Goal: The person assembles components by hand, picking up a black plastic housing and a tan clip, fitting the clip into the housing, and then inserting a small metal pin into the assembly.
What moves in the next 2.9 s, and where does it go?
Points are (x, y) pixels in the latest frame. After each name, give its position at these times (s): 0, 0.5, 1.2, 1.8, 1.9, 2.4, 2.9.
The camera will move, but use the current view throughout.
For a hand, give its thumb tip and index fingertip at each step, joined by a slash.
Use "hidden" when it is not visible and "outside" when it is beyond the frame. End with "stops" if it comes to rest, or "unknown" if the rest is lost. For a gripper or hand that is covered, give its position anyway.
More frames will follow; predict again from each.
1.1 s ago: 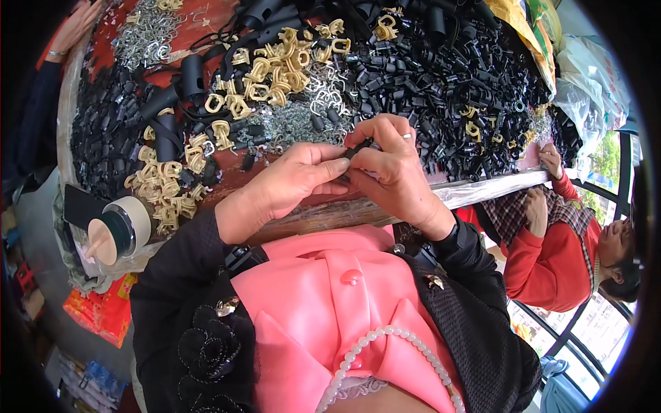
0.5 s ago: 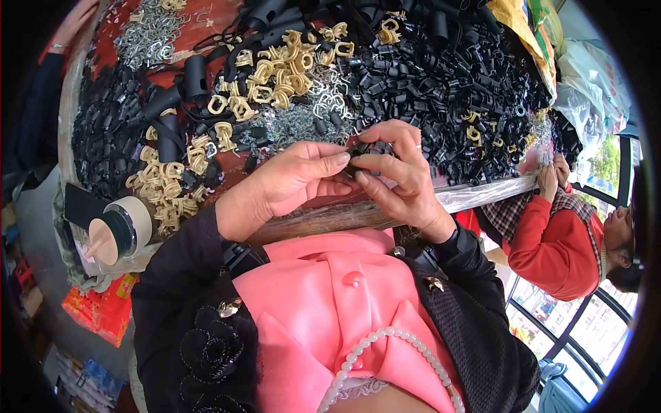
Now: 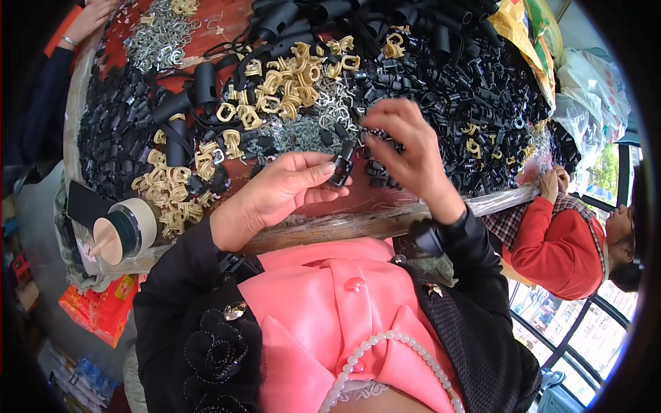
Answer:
black plastic housing: (342, 165) (327, 141) (336, 135) (348, 141) (353, 146) (351, 150) (339, 151)
small bent metal pin: hidden (354, 108) (350, 139) (362, 151) (355, 156) hidden hidden
left hand: (328, 166)/(343, 165) (307, 145)/(325, 142) (315, 138)/(340, 132) (328, 147)/(349, 143) (332, 149)/(352, 145) (335, 155)/(350, 156) (328, 163)/(340, 159)
right hand: (367, 152)/(364, 130) (363, 109)/(363, 107) (356, 144)/(351, 141) (373, 150)/(375, 149) (368, 153)/(373, 151) (364, 162)/(367, 157) (362, 102)/(367, 86)

